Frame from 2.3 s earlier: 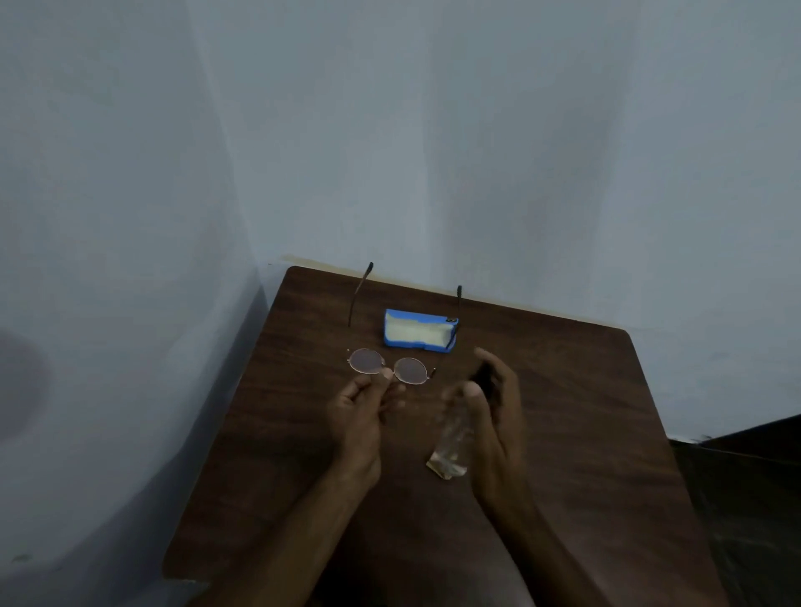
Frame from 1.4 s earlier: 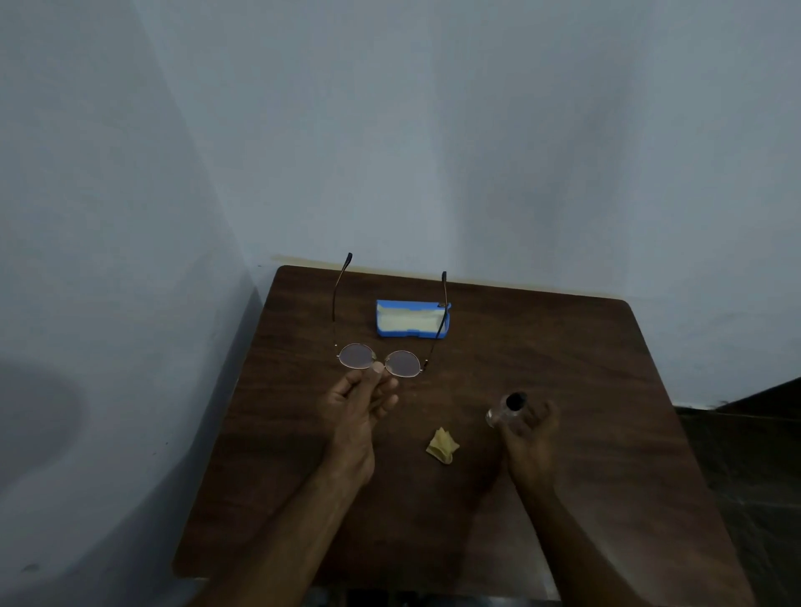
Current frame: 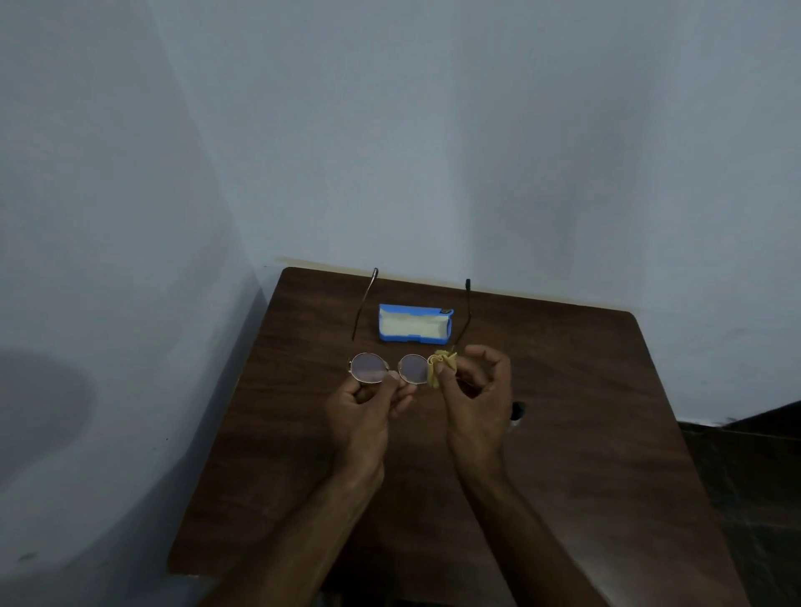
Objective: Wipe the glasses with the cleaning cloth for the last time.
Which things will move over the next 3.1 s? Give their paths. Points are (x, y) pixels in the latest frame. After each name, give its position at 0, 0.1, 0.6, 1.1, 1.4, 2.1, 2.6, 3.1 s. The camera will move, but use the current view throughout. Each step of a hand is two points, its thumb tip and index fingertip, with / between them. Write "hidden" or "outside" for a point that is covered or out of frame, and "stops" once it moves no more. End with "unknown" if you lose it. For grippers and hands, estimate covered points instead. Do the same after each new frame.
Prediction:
round metal-framed glasses: (393, 368) (394, 369) (396, 379) (386, 365) (384, 369) (375, 366) (379, 380) (372, 377)
yellow cleaning cloth: (441, 367) (449, 356) (476, 312) (436, 370) (452, 343) (430, 357) (458, 325) (433, 364)
left hand: (395, 377)/(393, 373) (395, 379)/(393, 375) (397, 388)/(396, 386) (387, 373)/(387, 369) (384, 377)/(384, 374) (377, 373)/(377, 370) (378, 387)/(379, 386) (375, 385)/(375, 384)
right hand: (438, 368)/(468, 347) (446, 355)/(488, 330) (475, 303)/(527, 274) (423, 372)/(474, 332) (441, 344)/(510, 304) (421, 356)/(489, 312) (450, 321)/(527, 282) (423, 360)/(485, 317)

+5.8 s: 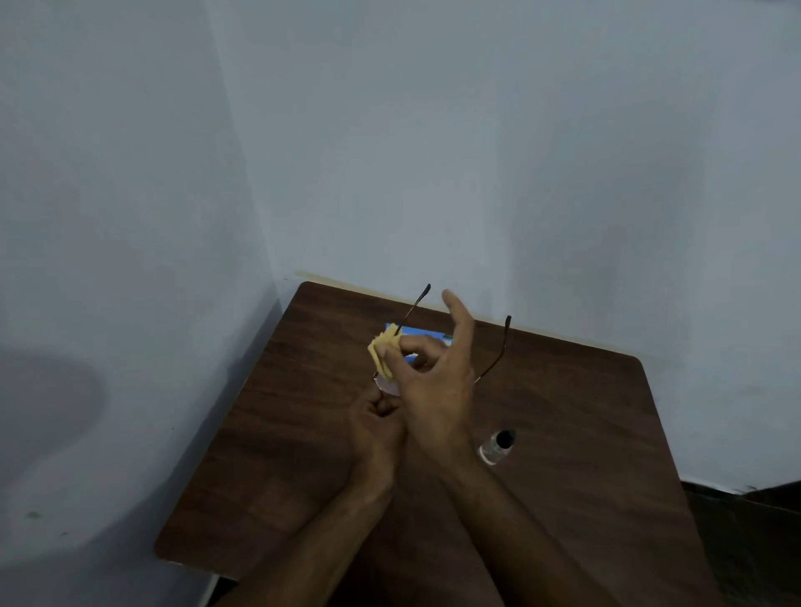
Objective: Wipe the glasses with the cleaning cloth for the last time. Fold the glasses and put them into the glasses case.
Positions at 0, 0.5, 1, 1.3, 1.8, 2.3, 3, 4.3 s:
round metal-framed glasses: hidden (434, 378) (434, 372) (439, 375) (391, 364) (371, 363) (370, 351) (352, 347)
yellow cleaning cloth: hidden (422, 322) (425, 319) (454, 287) (447, 446) (438, 467) (445, 473) (445, 473)

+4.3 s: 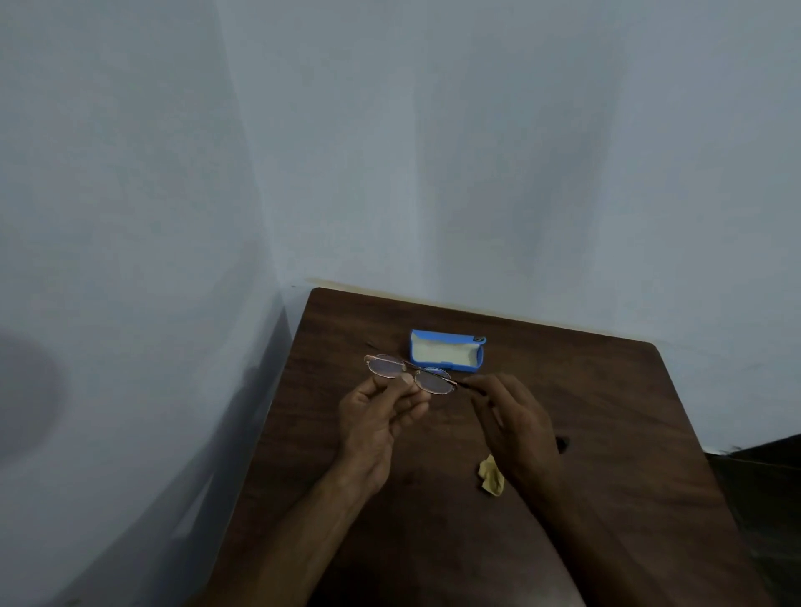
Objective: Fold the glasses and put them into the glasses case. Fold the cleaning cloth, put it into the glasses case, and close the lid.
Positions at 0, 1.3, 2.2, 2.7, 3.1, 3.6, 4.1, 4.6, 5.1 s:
round metal-framed glasses: (412, 374) (466, 358) (448, 352) (445, 354) stops
yellow cleaning cloth: (491, 476) (491, 476) (491, 476) (491, 476) (491, 476) (491, 476) (491, 476) (482, 475) (471, 438)
left hand: (412, 380)/(414, 378) (413, 357)/(413, 349) (413, 359)/(411, 344) (412, 359)/(415, 343) (411, 355)/(417, 341) (411, 356)/(416, 345) (414, 360)/(416, 343) (408, 430)/(406, 406) (458, 438)/(458, 425)
right hand: (470, 398)/(465, 381) (494, 366)/(492, 363) (478, 351)/(476, 351) (476, 359)/(472, 356) (475, 367)/(472, 355) (477, 372)/(475, 357) (482, 377)/(482, 356) (490, 491)/(492, 464) (485, 440)/(490, 425)

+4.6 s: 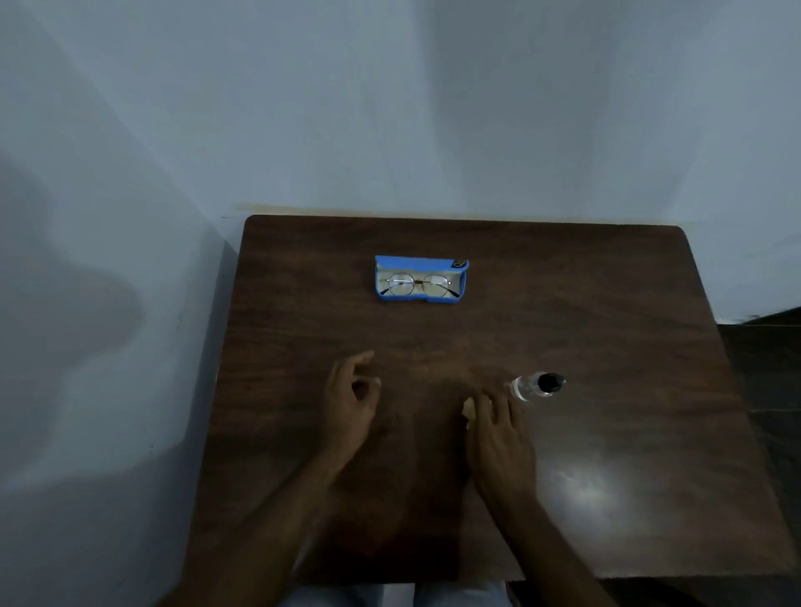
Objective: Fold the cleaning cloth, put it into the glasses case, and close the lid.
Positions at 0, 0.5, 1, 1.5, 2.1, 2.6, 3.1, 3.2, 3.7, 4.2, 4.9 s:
yellow cleaning cloth: (469, 411) (444, 396) (439, 417) (436, 430) (425, 442) (423, 440) (438, 449) (436, 448) (408, 417) (406, 420) (390, 392)
left hand: (377, 381)/(372, 354) (425, 399)/(427, 381) (415, 401)/(422, 396) (404, 408)/(413, 404) (402, 397)/(411, 405) (389, 405)/(415, 399) (430, 427)/(431, 410) (428, 428)/(433, 414) (409, 428)/(413, 403) (412, 430)/(421, 412) (392, 403)/(403, 384)
right hand: (475, 432)/(478, 403) (458, 400)/(460, 386) (468, 424)/(459, 416) (472, 435)/(468, 434) (460, 460)/(439, 417) (457, 460)/(465, 420) (469, 462)/(462, 440) (460, 471)/(459, 453) (448, 460)/(450, 428) (442, 456)/(439, 435) (427, 421)/(419, 400)

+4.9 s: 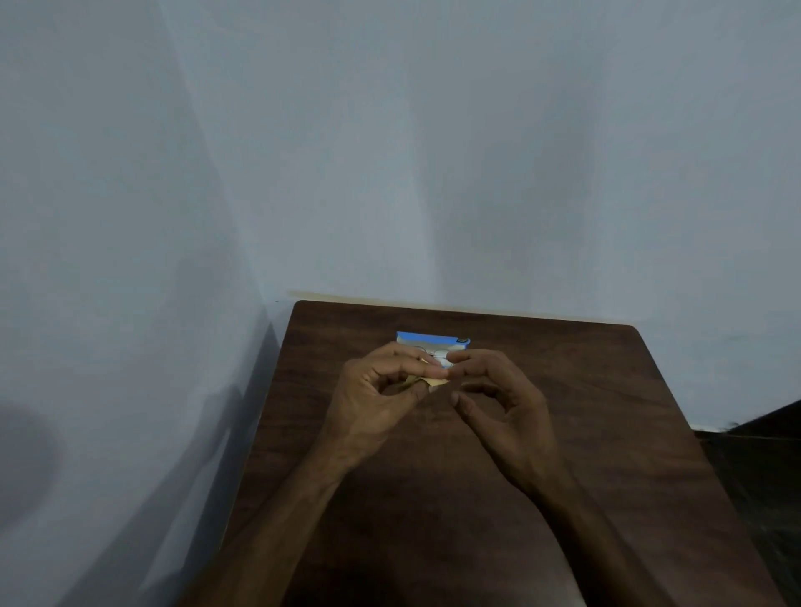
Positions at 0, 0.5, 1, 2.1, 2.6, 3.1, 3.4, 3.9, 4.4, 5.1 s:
yellow cleaning cloth: (427, 382) (427, 383) (436, 374) (446, 380) (446, 394) (437, 406) (432, 368) (426, 357) stops
left hand: (430, 383)/(440, 364) (427, 368)/(432, 350) (416, 351)/(420, 333) (429, 377)/(429, 363) (434, 388)/(431, 366) (427, 404)/(426, 382) (425, 366)/(421, 355) (416, 354)/(409, 345) (415, 350)/(410, 346) (391, 322)/(384, 330)
right hand: (452, 398)/(449, 373) (448, 385)/(445, 375) (462, 360)/(470, 336) (467, 383)/(461, 371) (461, 394)/(459, 377) (449, 412)/(455, 393) (444, 372)/(450, 363) (439, 358)/(442, 354) (437, 361)/(443, 357) (482, 337)/(474, 346)

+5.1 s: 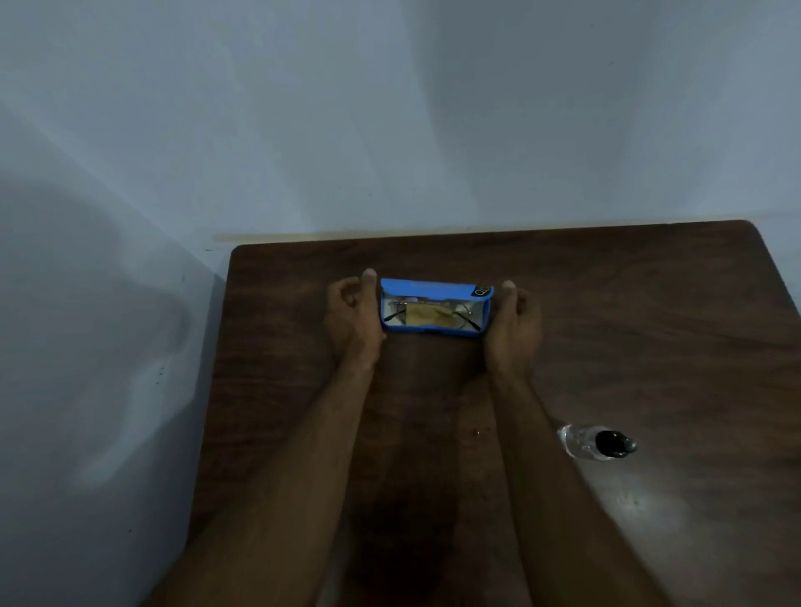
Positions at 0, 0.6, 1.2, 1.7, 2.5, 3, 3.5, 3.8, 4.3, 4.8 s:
clear spray bottle with black cap: (597, 442) (597, 442) (597, 442) (597, 442) (597, 442) (597, 442) (597, 442) (596, 438) (508, 269) (495, 243)
blue glasses case: (436, 307) (433, 315) (429, 311) (402, 254) stops
left hand: (367, 273)/(361, 283) (391, 309)/(376, 287) (388, 309)/(371, 286) (365, 249)/(347, 243) (370, 289)/(345, 267) (444, 392)/(415, 346) stops
right hand: (513, 284)/(500, 295) (481, 302)/(486, 290) (478, 299)/(486, 292) (446, 243)/(452, 240) (443, 289)/(461, 271) (478, 472)/(489, 454) (565, 458)/(621, 455) (566, 437)/(596, 430) (496, 284)/(516, 263) (491, 264)/(503, 245)

